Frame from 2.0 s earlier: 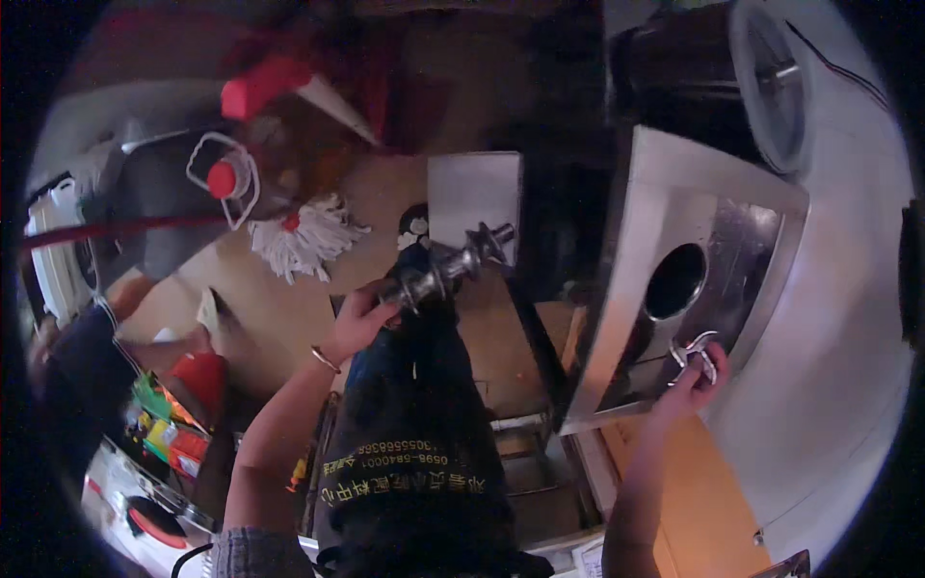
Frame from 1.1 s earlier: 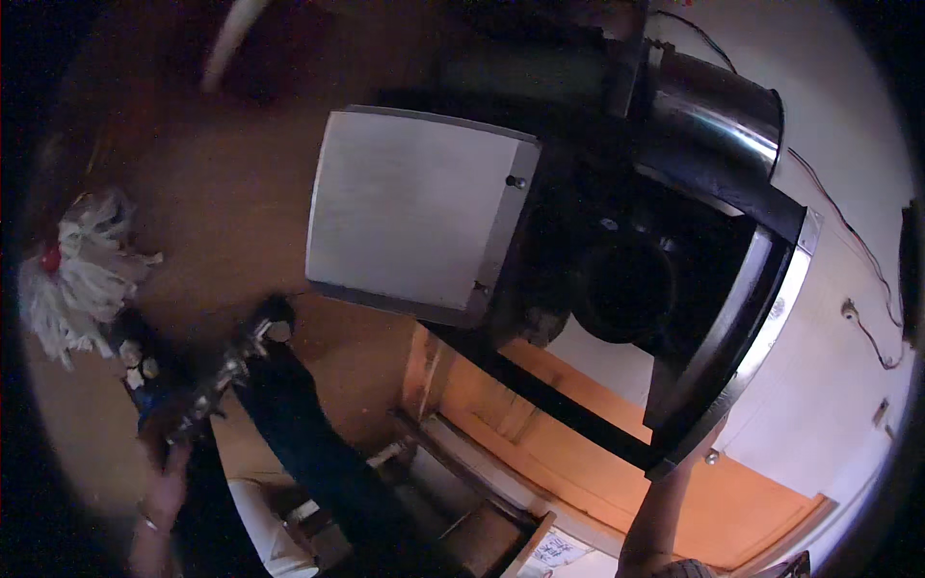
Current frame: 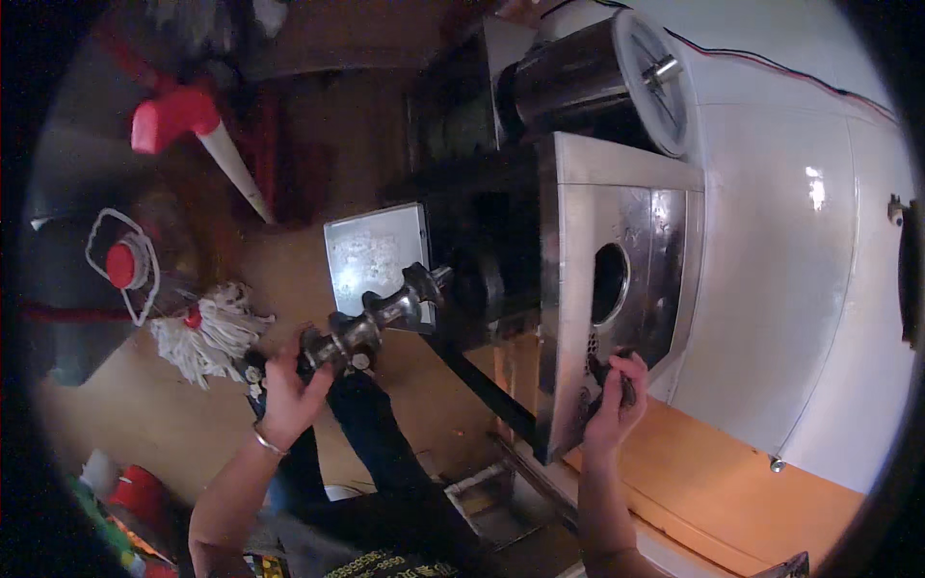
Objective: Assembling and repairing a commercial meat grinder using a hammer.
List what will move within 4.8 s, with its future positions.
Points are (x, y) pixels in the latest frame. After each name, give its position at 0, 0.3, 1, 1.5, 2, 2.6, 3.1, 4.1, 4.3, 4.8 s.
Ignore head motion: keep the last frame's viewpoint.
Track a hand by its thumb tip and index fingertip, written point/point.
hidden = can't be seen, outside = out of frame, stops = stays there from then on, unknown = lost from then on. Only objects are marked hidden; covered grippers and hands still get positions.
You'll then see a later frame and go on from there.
steel screw auger: (373, 319) (394, 318) (374, 303) (391, 299) hidden hidden hidden hidden hidden hidden
cross-shaped grinder blade: (611, 379) (619, 376) (620, 380) (617, 377) (619, 380) (615, 375) (606, 220) (596, 221) stops
left hand: (325, 364)/(311, 328) (352, 352)/(338, 311) (343, 325)/(344, 292) (405, 317)/(400, 284) (398, 319)/(402, 297) (379, 322)/(386, 305) (401, 324)/(407, 307) (408, 324)/(414, 306) (423, 306)/(426, 296) (454, 292)/(459, 286)
right hand: (613, 374)/(611, 364) (609, 376)/(609, 366) (595, 383)/(605, 361) (590, 381)/(600, 358) (588, 379)/(603, 360) (587, 382)/(597, 360) (569, 243)/(580, 215) (532, 301)/(531, 304) (544, 297)/(544, 304) (538, 300)/(528, 296)

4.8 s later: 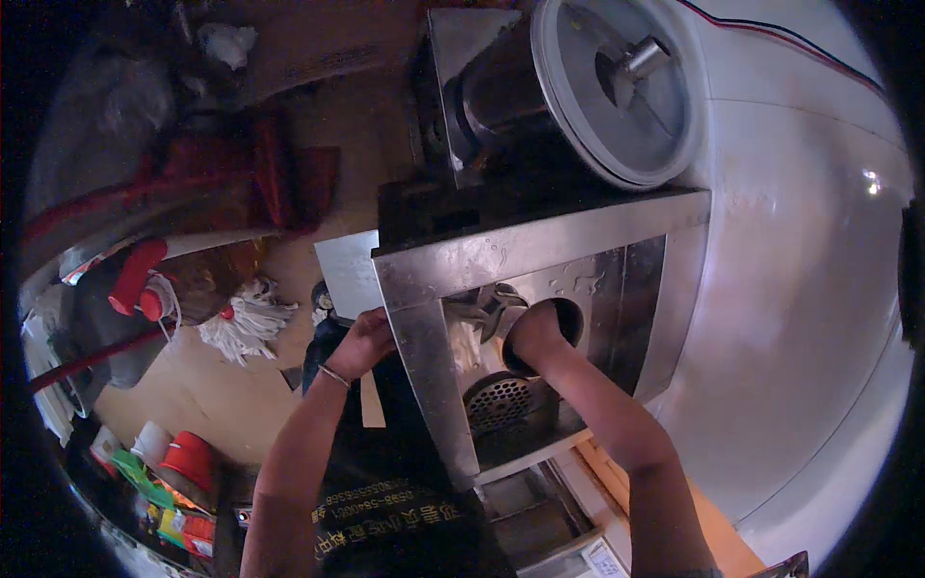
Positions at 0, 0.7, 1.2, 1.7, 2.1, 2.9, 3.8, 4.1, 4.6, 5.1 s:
left hand: (401, 327)/(413, 316) (403, 328)/(413, 316) (382, 320)/(403, 309) (383, 332)/(397, 321) (392, 329)/(403, 318) (405, 314)/(419, 302) (407, 316)/(422, 304) (414, 312)/(429, 303) (421, 317)/(432, 302) (419, 309)/(437, 307)
right hand: (500, 323)/(496, 315) (523, 333)/(528, 330) (519, 325)/(519, 322) (504, 331)/(504, 325) (507, 335)/(511, 330) (502, 315)/(499, 286) (513, 323)/(519, 297) (521, 313)/(524, 290) (528, 318)/(531, 298) (544, 316)/(548, 300)

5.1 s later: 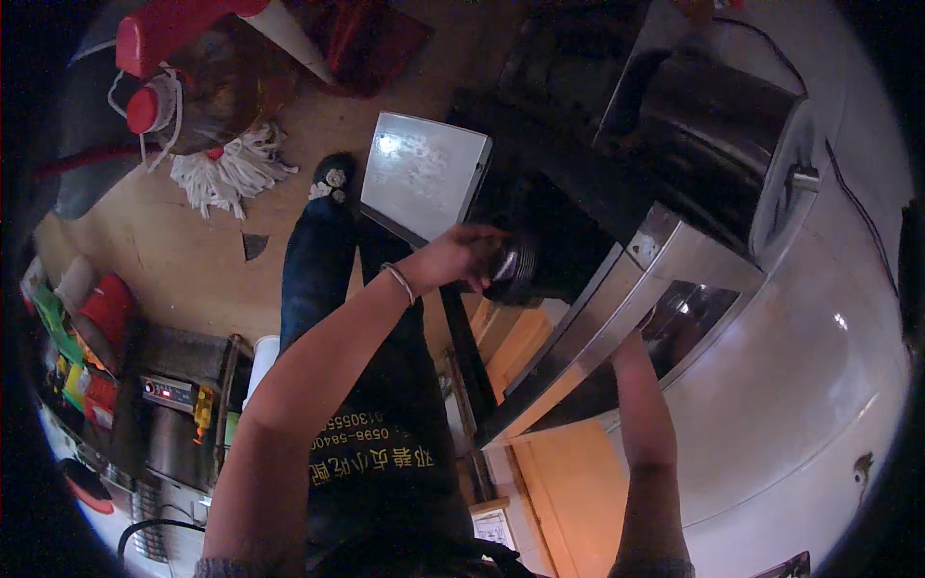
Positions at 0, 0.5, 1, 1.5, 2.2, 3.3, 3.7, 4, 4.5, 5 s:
cross-shaped grinder blade: hidden hidden (652, 291) (665, 351) (443, 379) (498, 255) (497, 256) (499, 256) (499, 255) (510, 251)
left hand: (500, 242)/(509, 246) (504, 249)/(511, 244) (493, 240)/(485, 219) (406, 292)/(403, 262) (449, 396)/(449, 332) (494, 269)/(507, 226) (486, 263)/(508, 222) (492, 264)/(509, 228) (495, 264)/(497, 226) (451, 258)/(450, 220)
right hand: (583, 296)/(588, 283) (579, 304)/(584, 295) (623, 308)/(658, 283) (659, 357)/(671, 355) (463, 401)/(487, 381) (597, 316)/(639, 299) (599, 317)/(637, 298) (600, 316)/(638, 298) (598, 318)/(633, 298) (569, 390)/(615, 363)

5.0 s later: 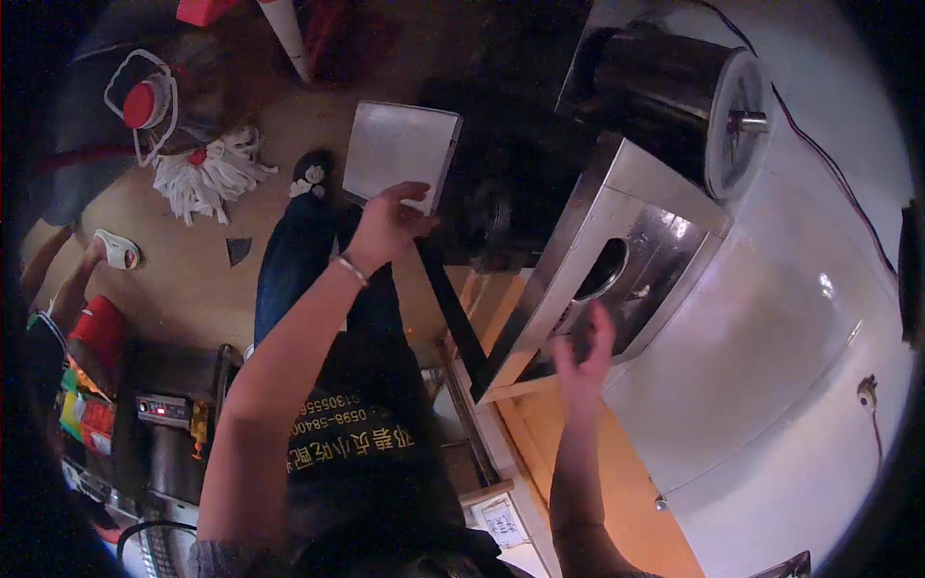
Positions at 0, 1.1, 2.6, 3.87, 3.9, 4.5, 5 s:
round perforated grinder plate: hidden (614, 313) (458, 212) (465, 205) (465, 206) (473, 205) (476, 214)
left hand: (432, 226)/(428, 192) (358, 260)/(355, 240) (460, 260)/(466, 172) (486, 233)/(470, 176) (485, 233)/(469, 174) (489, 208)/(461, 179) (480, 193)/(463, 186)
right hand: (556, 338)/(596, 308) (632, 331)/(639, 321) (551, 263)/(595, 236) (548, 267)/(585, 241) stops

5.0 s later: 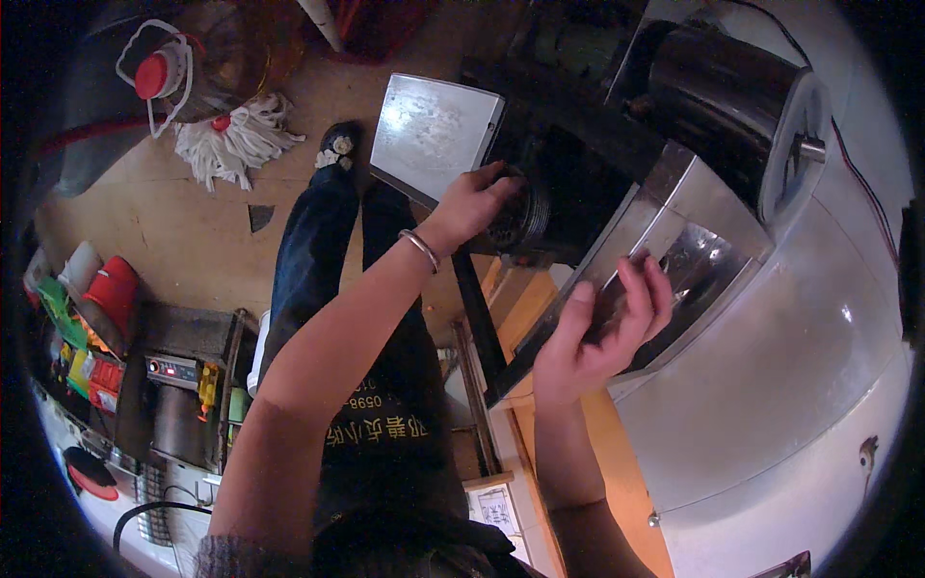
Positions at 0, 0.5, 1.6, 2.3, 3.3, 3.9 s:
left hand: (516, 184)/(499, 173) (511, 228)/(503, 163) (524, 227)/(502, 168) (525, 170)/(518, 156) (525, 175)/(514, 148) (522, 227)/(504, 167)

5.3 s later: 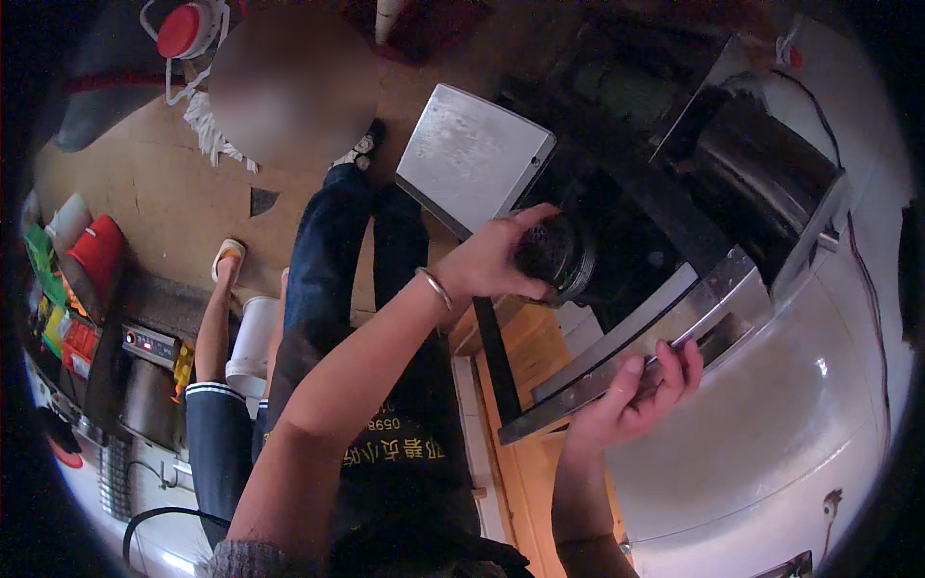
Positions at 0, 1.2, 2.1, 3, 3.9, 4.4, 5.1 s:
round perforated grinder plate: (546, 250) (472, 245) (465, 303) (443, 346) (429, 365) (426, 360) (426, 358)
left hand: (546, 293)/(556, 211) (451, 236)/(477, 231) (475, 348)/(471, 244) (490, 281)/(500, 234) (543, 273)/(547, 238) (543, 272)/(557, 231) (541, 268)/(554, 232)
right hand: (641, 359)/(659, 347) (643, 360)/(662, 345) (483, 350)/(499, 323) (443, 367)/(456, 353) (426, 379)/(429, 357) stops

